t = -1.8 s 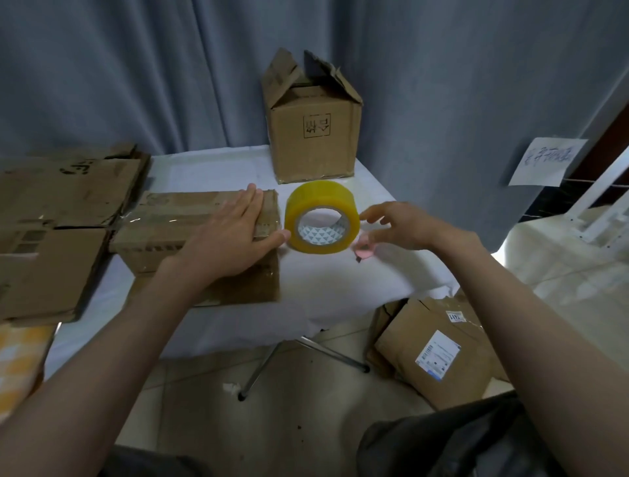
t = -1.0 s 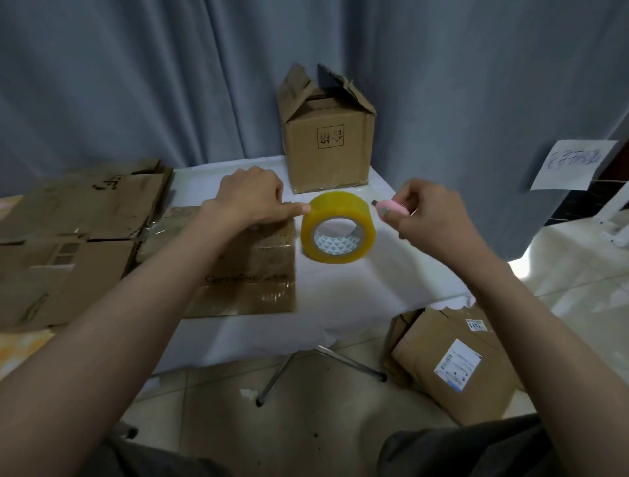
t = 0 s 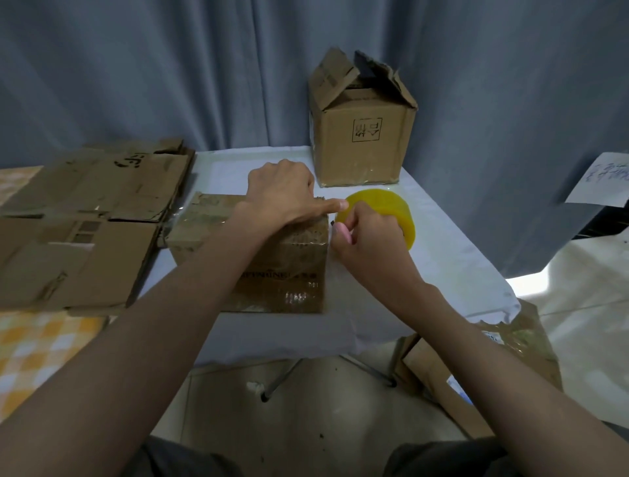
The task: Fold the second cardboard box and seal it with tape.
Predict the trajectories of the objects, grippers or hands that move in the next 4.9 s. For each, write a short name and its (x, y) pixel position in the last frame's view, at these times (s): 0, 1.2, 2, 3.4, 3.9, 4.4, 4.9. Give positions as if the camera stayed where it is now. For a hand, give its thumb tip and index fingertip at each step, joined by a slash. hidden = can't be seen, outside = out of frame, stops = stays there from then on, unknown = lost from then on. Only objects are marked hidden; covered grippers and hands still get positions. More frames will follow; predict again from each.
yellow tape roll: (379, 218) (374, 228) (373, 230) (379, 219) (378, 220) (411, 214) (392, 216)
small pink box cutter: (342, 233) (430, 260) (417, 257) stops
left hand: (349, 198)/(305, 200) (348, 198)/(307, 202) (323, 190)/(307, 198) (329, 206)/(308, 201) (328, 209)/(309, 201) (326, 199)/(308, 195) (330, 193)/(311, 188)
right hand: (342, 222)/(347, 224) (434, 260)/(423, 253) (324, 210)/(330, 208) (334, 206)/(338, 197) (333, 225)/(332, 222) (375, 194)/(374, 197) (387, 171)/(381, 173)

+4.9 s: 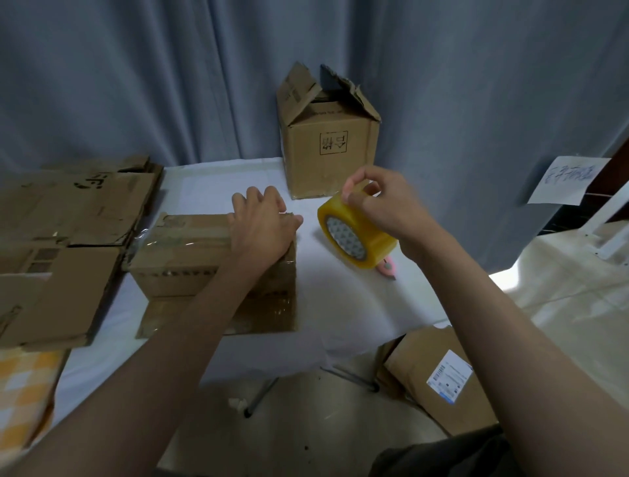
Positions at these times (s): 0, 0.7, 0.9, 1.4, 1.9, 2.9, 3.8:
yellow tape roll: (356, 231) (349, 252) (345, 252) (346, 248) (362, 265) (363, 254) (363, 284)
low brown cardboard box with taped seam: (216, 268) (216, 261) (214, 264) (240, 274) (235, 270) stops
left hand: (296, 209)/(278, 204) (225, 235)/(183, 201) (227, 243)/(180, 206) (252, 247)/(187, 227) (348, 219)/(344, 213) (330, 200)/(334, 204) (302, 163)/(294, 168)
right hand: (348, 187)/(343, 189) (337, 204)/(330, 208) (333, 203)/(327, 207) (333, 200)/(327, 204) (340, 210)/(340, 212) (354, 245)/(351, 228) (346, 226)/(340, 257)

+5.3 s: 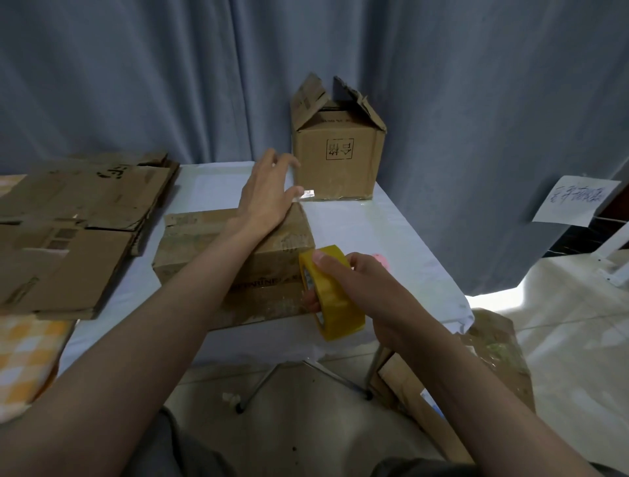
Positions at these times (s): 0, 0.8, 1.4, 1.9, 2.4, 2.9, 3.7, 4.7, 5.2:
yellow tape roll: (332, 292) (319, 280) (321, 282) (318, 281) (317, 283) (318, 283) (319, 282) (328, 289) (336, 264)
small pink box cutter: (379, 262) (379, 262) (376, 265) (365, 221) (321, 227) (318, 229) (350, 268) stops
low brown cardboard box with taped seam: (236, 264) (230, 256) (228, 255) (225, 248) (223, 251) (224, 250) (225, 251) (225, 256) (229, 254)
left hand: (303, 186)/(297, 167) (299, 218)/(298, 200) (321, 229)/(303, 207) (326, 240)/(304, 203) (322, 249)/(302, 202) (324, 248)/(300, 205) (323, 248)/(301, 204) (297, 220)/(300, 207) (308, 248)/(301, 209)
right hand: (313, 245)/(319, 264) (308, 250)/(303, 270) (379, 252)/(365, 249) (365, 227)/(357, 220) (323, 235)/(313, 225) (318, 233)/(307, 230) (338, 229)/(337, 238) (314, 242)/(319, 246) (343, 223)/(342, 224)

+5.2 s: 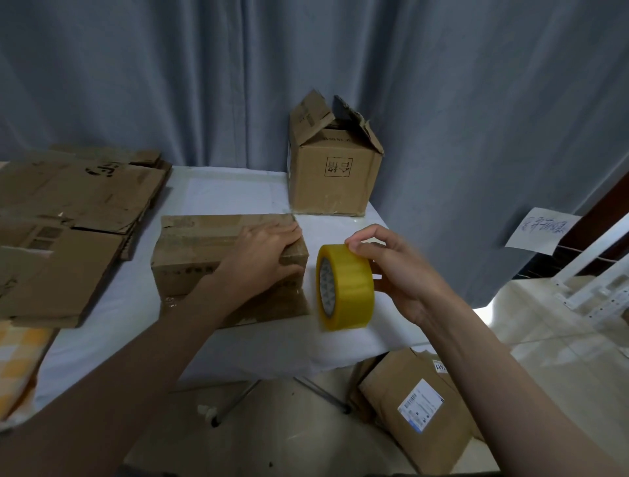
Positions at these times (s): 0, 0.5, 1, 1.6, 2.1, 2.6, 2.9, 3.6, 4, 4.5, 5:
yellow tape roll: (345, 286) (347, 282) (358, 258) (345, 227) (352, 241) stops
low brown cardboard box with taped seam: (231, 267) (228, 259) (228, 259) (235, 260) (217, 264) (215, 266) (211, 269) stops
left hand: (309, 264)/(302, 225) (343, 235)/(345, 237) (334, 197)/(341, 202) (320, 221)/(309, 211) (293, 274)/(297, 237) (290, 274)/(293, 259) (285, 268)/(290, 256) (286, 266)/(285, 258) (282, 280)/(282, 259) (282, 249)/(278, 244) (287, 286)/(272, 263)
right hand: (347, 244)/(347, 245) (349, 235)/(347, 232) (356, 221)/(361, 209) (346, 216)/(347, 208) (334, 254)/(336, 239) (283, 225)/(281, 224) (287, 232)/(287, 228) (294, 248)/(282, 237) (289, 249)/(281, 237) (304, 239)/(292, 227) (289, 243)/(288, 244)

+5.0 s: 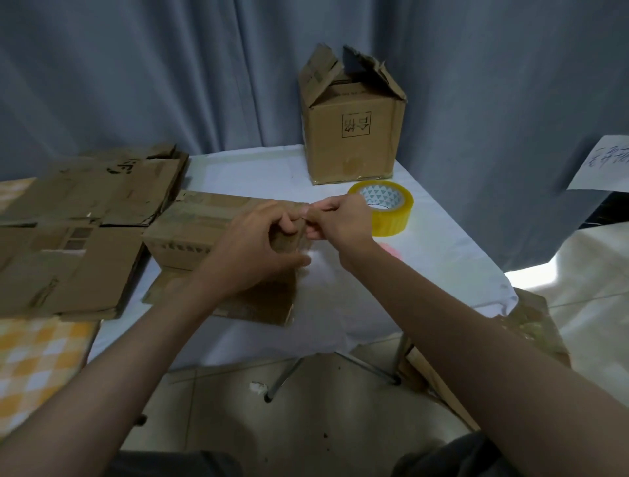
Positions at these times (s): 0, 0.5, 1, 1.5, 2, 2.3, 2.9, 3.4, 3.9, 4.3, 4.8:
yellow tape roll: (381, 207) (381, 207) (381, 207) (381, 207) (371, 207) (377, 198) (383, 242) (388, 242) (385, 228) (371, 222) (357, 225)
low brown cardboard box with taped seam: (226, 252) (225, 249) (229, 243) (246, 234) (259, 224) stops
left hand: (311, 258)/(291, 235) (308, 261)/(282, 234) (231, 197)/(224, 185) (231, 266)/(235, 210) (280, 236)/(253, 190) (300, 195)/(299, 175) (356, 212)/(359, 202) (327, 180)/(321, 189) (246, 192)/(237, 201) (226, 221)/(212, 230) (216, 229)/(205, 238)
right hand: (309, 213)/(308, 215) (285, 228)/(305, 244) (292, 216)/(303, 222) (277, 188)/(286, 171) (378, 225)/(376, 212) (386, 210)/(381, 194) (398, 246)/(383, 229) (395, 182)/(375, 217) (346, 181)/(369, 207) (319, 183)/(355, 193) (299, 199)/(344, 204)

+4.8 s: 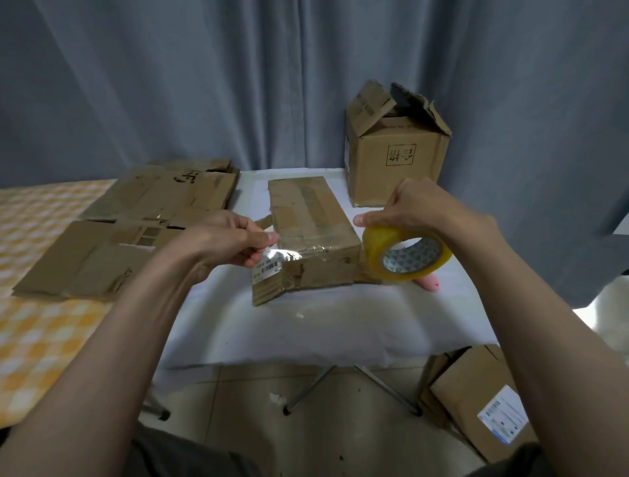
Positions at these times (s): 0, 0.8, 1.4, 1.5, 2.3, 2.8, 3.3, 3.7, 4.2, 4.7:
yellow tape roll: (407, 248) (405, 259) (411, 249) (408, 247) (409, 234) (404, 256) (406, 235) (394, 228) stops
small pink box cutter: (428, 281) (428, 281) (428, 281) (428, 281) (428, 281) (428, 281) (428, 281) (428, 281) (438, 252) (390, 242)
left hand: (278, 240)/(267, 246) (334, 221)/(335, 194) (365, 268)/(354, 224) (364, 266)/(354, 222) (365, 218)/(344, 232) (373, 226)/(344, 225) (370, 222)/(342, 222) stops
right hand: (351, 219)/(391, 227) (353, 228)/(390, 239) (367, 218)/(392, 223) (365, 219)/(393, 221) (451, 221)/(448, 216) (435, 267)/(420, 237) (417, 221)/(409, 216) (421, 192)/(412, 196) (431, 250)/(437, 258) (378, 233)/(378, 232)

